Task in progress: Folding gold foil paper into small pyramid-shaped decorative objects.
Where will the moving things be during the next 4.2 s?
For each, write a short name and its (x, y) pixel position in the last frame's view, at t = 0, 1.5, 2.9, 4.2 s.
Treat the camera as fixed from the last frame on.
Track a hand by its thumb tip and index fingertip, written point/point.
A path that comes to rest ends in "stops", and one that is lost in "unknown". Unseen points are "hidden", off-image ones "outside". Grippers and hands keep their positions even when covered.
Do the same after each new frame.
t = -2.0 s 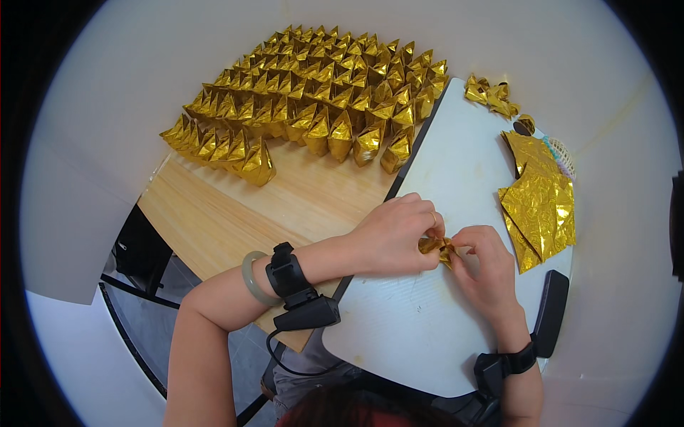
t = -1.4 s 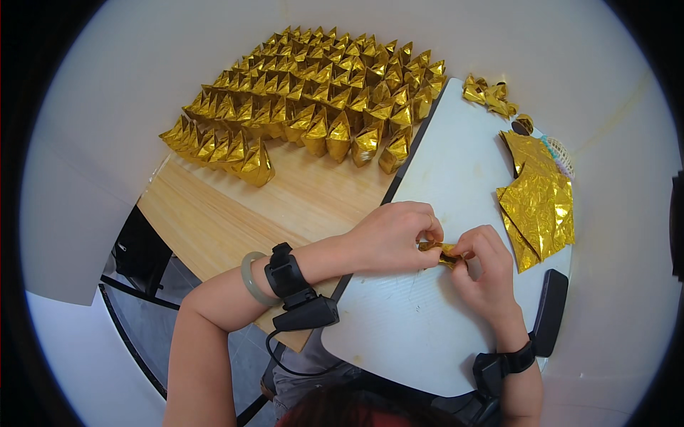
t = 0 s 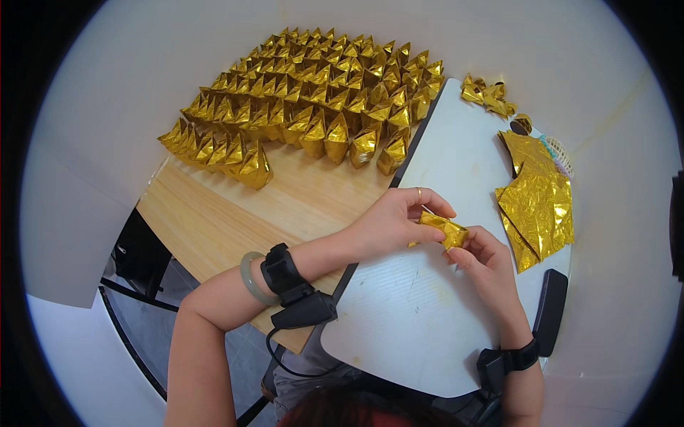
folded gold foil ingot: (444, 231) (453, 239) (461, 240) (447, 251)
left hand: (438, 238)/(449, 217) (441, 240)/(448, 230) (444, 224)/(447, 217) (425, 256)/(434, 251)
right hand: (445, 253)/(451, 245) (453, 245)/(459, 254) (477, 229)/(462, 233) (474, 262)/(468, 253)

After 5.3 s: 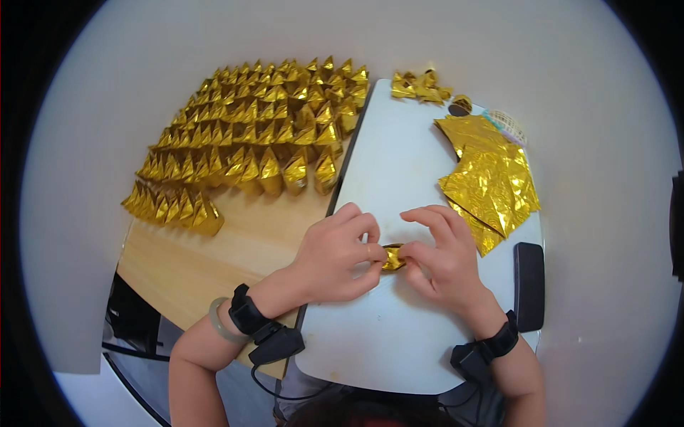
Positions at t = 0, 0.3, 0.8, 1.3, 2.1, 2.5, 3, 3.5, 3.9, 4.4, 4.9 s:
folded gold foil ingot: (391, 257) (388, 260) (386, 258) (405, 247) (242, 213) (242, 210) (238, 214) stops
gold foil paper sheet: (489, 192) (489, 192) (489, 192) (489, 192) (489, 192) (489, 192) (494, 192) (494, 184) (481, 189) (397, 228) (390, 228)
left hand: (372, 265)/(378, 263) (369, 263)/(377, 262) (370, 263)/(377, 257) (384, 260)/(388, 255) (236, 238)/(235, 229) (235, 235)/(239, 221) (232, 227)/(229, 210) (406, 278)/(414, 255) (400, 288)/(419, 233) (402, 297)/(419, 238) (404, 289)/(400, 229)
right hand: (415, 261)/(415, 253) (407, 263)/(410, 258) (403, 262)/(405, 254) (421, 249)/(417, 233) (432, 231)/(420, 221) (427, 233)/(416, 226) (448, 218)/(444, 200) (466, 209)/(474, 195) (495, 194)/(492, 177) (447, 207)/(459, 184) (398, 262)/(418, 203)

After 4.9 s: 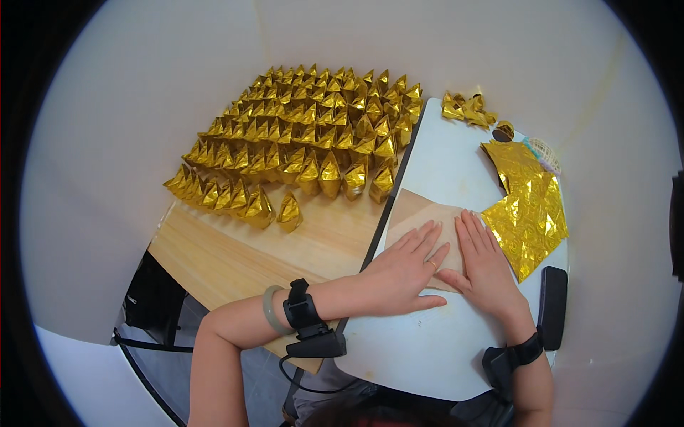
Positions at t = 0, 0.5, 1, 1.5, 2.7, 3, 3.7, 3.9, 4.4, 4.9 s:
gold foil paper sheet: (433, 240) (437, 253) (450, 235) (444, 244) (439, 248) (440, 248) (432, 230) (434, 230) (439, 244) (435, 238)
left hand: (440, 299)/(442, 242) (437, 302)/(444, 247) (436, 250)/(437, 222) (433, 279)/(453, 255) (434, 280)/(439, 259) (437, 288)/(429, 262) (428, 255)/(426, 247) (425, 251)/(424, 243) (425, 260)/(424, 248) (413, 242)/(422, 236)
right hand: (437, 273)/(461, 219) (447, 299)/(456, 227) (477, 246)/(480, 217) (471, 239)/(488, 203) (468, 223)/(469, 215) (463, 228)/(458, 220) (472, 237)/(467, 222) (452, 258)/(448, 233) (457, 268)/(453, 250) (466, 237)/(465, 225)

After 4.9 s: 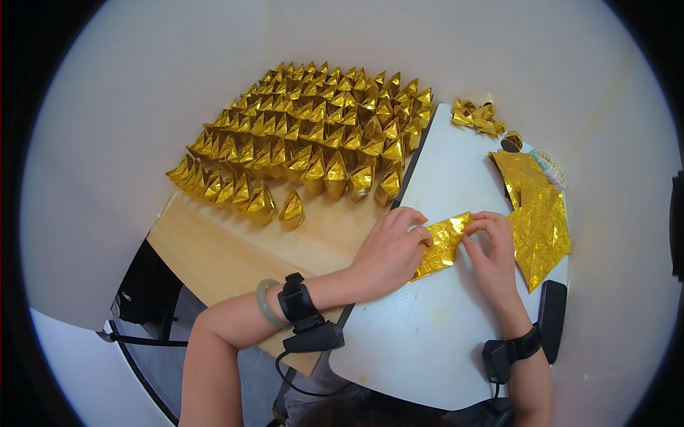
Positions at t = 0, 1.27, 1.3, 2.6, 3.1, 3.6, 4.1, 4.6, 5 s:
gold foil paper sheet: (438, 246) (453, 245) (453, 246) (444, 248) (444, 238) (445, 238) (451, 238) (441, 246) (440, 246)
left hand: (415, 248)/(424, 242) (429, 279)/(436, 247) (430, 280)/(437, 251) (420, 253)/(440, 227) (425, 265)/(437, 239) (434, 289)/(437, 240) (434, 283)/(435, 243) (428, 268)/(429, 251) (428, 266)/(425, 256)
right hand: (468, 246)/(468, 233) (479, 236)/(474, 224) (484, 233)/(480, 222) (455, 249)/(466, 236) (447, 262)/(448, 225) (435, 266)/(456, 219) (449, 252)/(471, 212) (443, 266)/(454, 242) (450, 261)/(454, 249)

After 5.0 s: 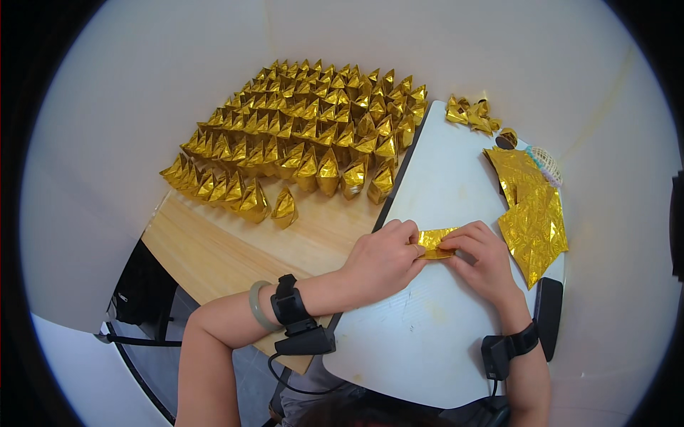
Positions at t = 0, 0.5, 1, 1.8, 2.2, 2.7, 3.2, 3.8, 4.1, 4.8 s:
gold foil paper sheet: (434, 243) (432, 247) (437, 250) (438, 249) (430, 254) (429, 253) (432, 253) (433, 256) (443, 253) (445, 256)
left hand: (422, 263)/(419, 254) (418, 249)/(414, 240) (420, 255)/(427, 248) (418, 260)/(433, 253) (419, 259)/(424, 241) (419, 257)/(425, 241) (417, 253)/(427, 240) (423, 257)/(426, 245) (424, 252)/(431, 248) (418, 263)/(428, 253)
right hand: (445, 258)/(448, 246) (449, 248)/(451, 238) (446, 254)/(444, 236) (449, 242)/(460, 216) (441, 254)/(442, 238) (452, 251)/(450, 243) (448, 259)/(450, 241) (437, 259)/(445, 234) (449, 259)/(450, 244) (465, 246)/(462, 238)

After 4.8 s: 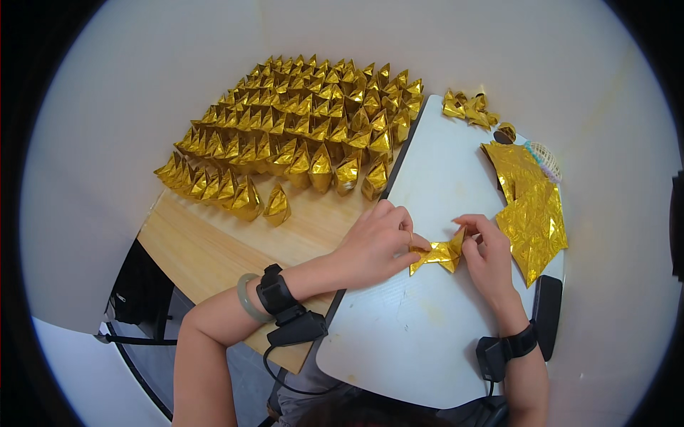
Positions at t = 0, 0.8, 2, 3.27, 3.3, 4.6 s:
gold foil paper sheet: (440, 253) (424, 253) (431, 240) (441, 226) (438, 224) (423, 262)
left hand: (413, 260)/(423, 250) (409, 251)/(420, 239) (421, 235)/(425, 229) (425, 255)/(435, 220) (424, 251)/(433, 219) (405, 260)/(409, 258)
right hand: (461, 243)/(458, 234) (446, 260)/(441, 252) (452, 230)/(433, 213) (465, 222)/(437, 220) (462, 222)/(435, 220) (446, 268)/(443, 258)

